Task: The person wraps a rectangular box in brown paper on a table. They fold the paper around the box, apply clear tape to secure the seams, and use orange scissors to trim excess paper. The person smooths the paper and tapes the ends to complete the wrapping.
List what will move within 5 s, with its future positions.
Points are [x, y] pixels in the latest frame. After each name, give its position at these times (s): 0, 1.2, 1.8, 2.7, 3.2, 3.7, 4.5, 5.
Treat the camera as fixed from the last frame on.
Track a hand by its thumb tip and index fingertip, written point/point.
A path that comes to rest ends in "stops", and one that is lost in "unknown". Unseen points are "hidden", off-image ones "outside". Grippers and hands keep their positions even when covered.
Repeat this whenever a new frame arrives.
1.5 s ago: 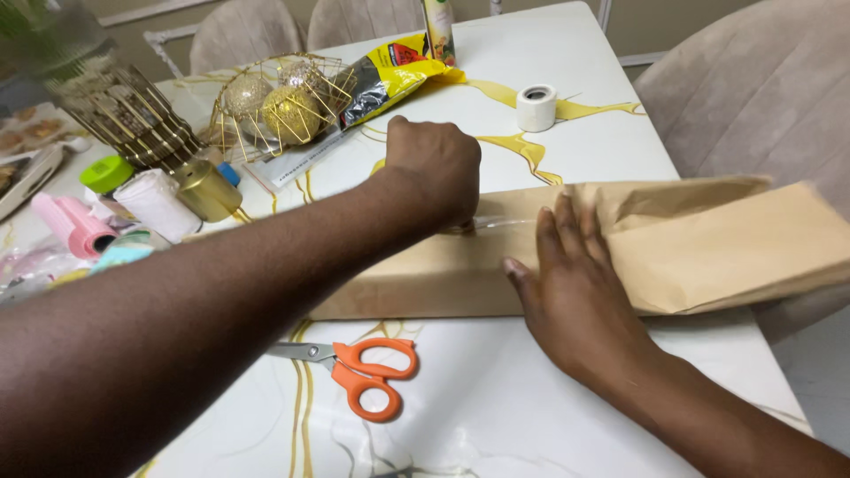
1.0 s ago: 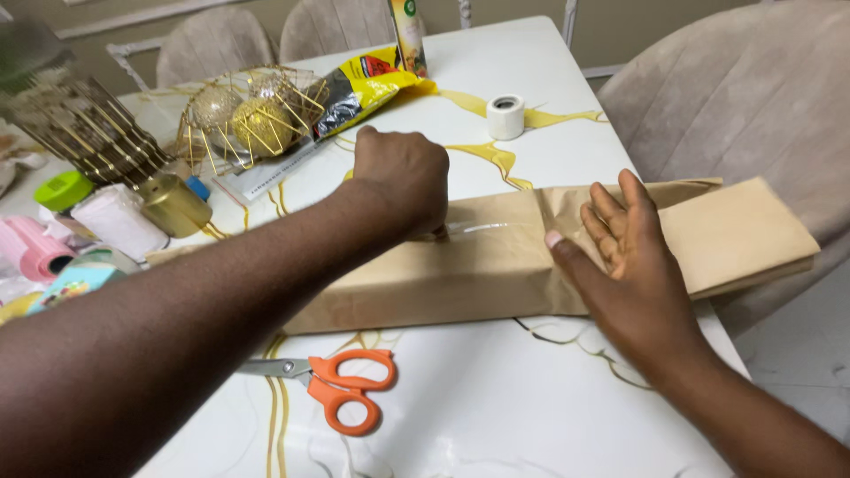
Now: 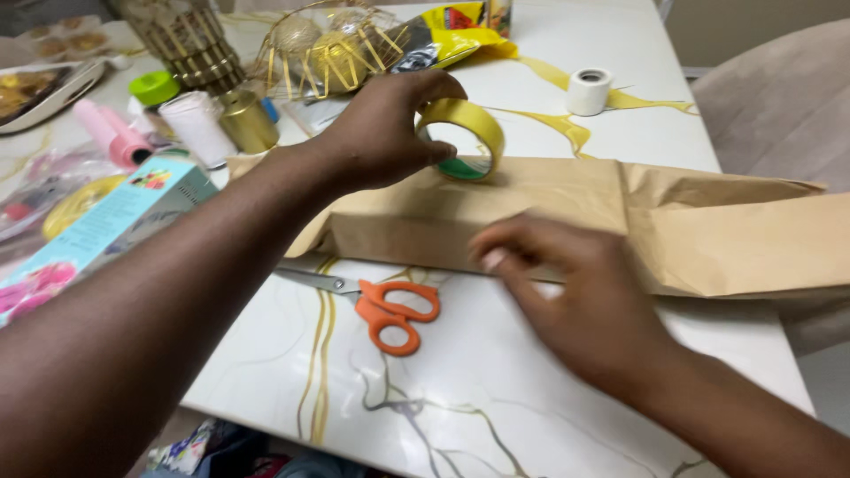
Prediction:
orange-handled scissors: [368, 296] [568, 309] [540, 290] [472, 313] [417, 318] [408, 318] stops
yellowish clear tape roll with green core: [461, 139] [456, 144] [453, 143] [303, 107] [59, 219] [81, 235] stops
left hand: [447, 157]/[454, 105] [433, 136]/[433, 121] [430, 139]/[429, 121] [291, 109]/[292, 108] [57, 218]/[58, 237] unknown
right hand: [502, 269]/[492, 252] [642, 347]/[562, 380] [579, 301]/[525, 353] [444, 367]/[491, 385] [425, 360]/[433, 331] [458, 237]/[475, 215] [580, 252]/[623, 188] [604, 254]/[649, 197]

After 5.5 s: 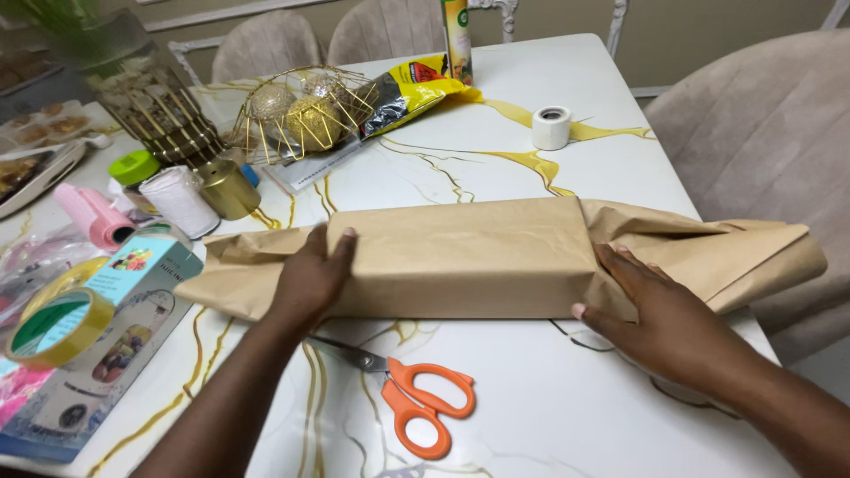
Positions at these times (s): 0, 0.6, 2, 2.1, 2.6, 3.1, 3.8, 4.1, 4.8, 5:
box wrapped in brown paper: [461, 256] [462, 239] [487, 294] [486, 286] [454, 274] [460, 284] [447, 289] [445, 274] [453, 280] [456, 279]
left hand: [351, 226]/[330, 217] [334, 270]/[322, 260] [253, 223]/[238, 221] [262, 214]/[252, 223] [281, 187]/[283, 196] [272, 220]/[280, 218] [276, 183]/[276, 187] [329, 230]/[334, 220] [341, 241]/[352, 237] [334, 250]/[349, 238]
right hand: [579, 304]/[599, 238] [568, 208]/[588, 203] [353, 196]/[350, 192] [354, 199]/[346, 200] [350, 194]/[333, 194] [344, 209]/[338, 204] [340, 207]/[347, 203] [341, 203]/[355, 204] [349, 218]/[362, 211] [352, 233]/[367, 209]

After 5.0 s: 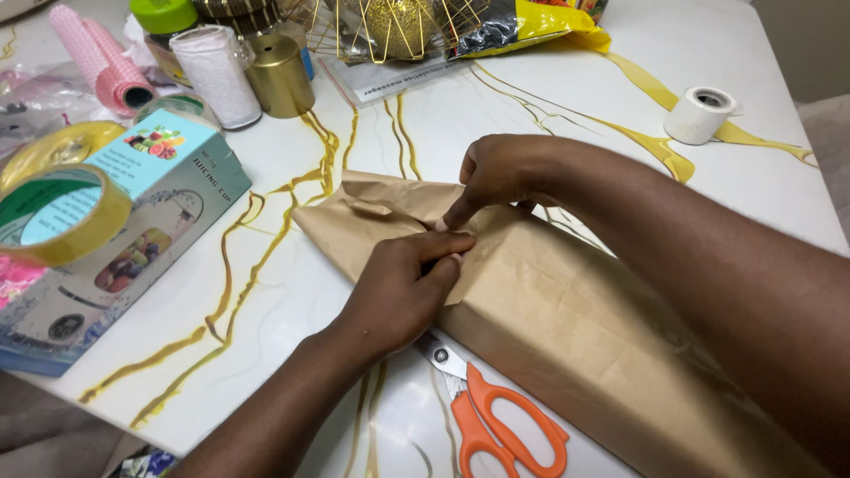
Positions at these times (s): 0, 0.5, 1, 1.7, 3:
box wrapped in brown paper: [604, 345] [601, 351] [615, 355] [581, 347] [611, 335]
left hand: [451, 260]/[465, 242] [429, 261]/[448, 235] [372, 248]/[372, 280] [378, 248]/[393, 246] [461, 310]/[447, 237]
right hand: [456, 226]/[476, 197] [475, 247]/[485, 225] [439, 209]/[446, 197] [404, 188]/[414, 178] [447, 189]/[471, 184]

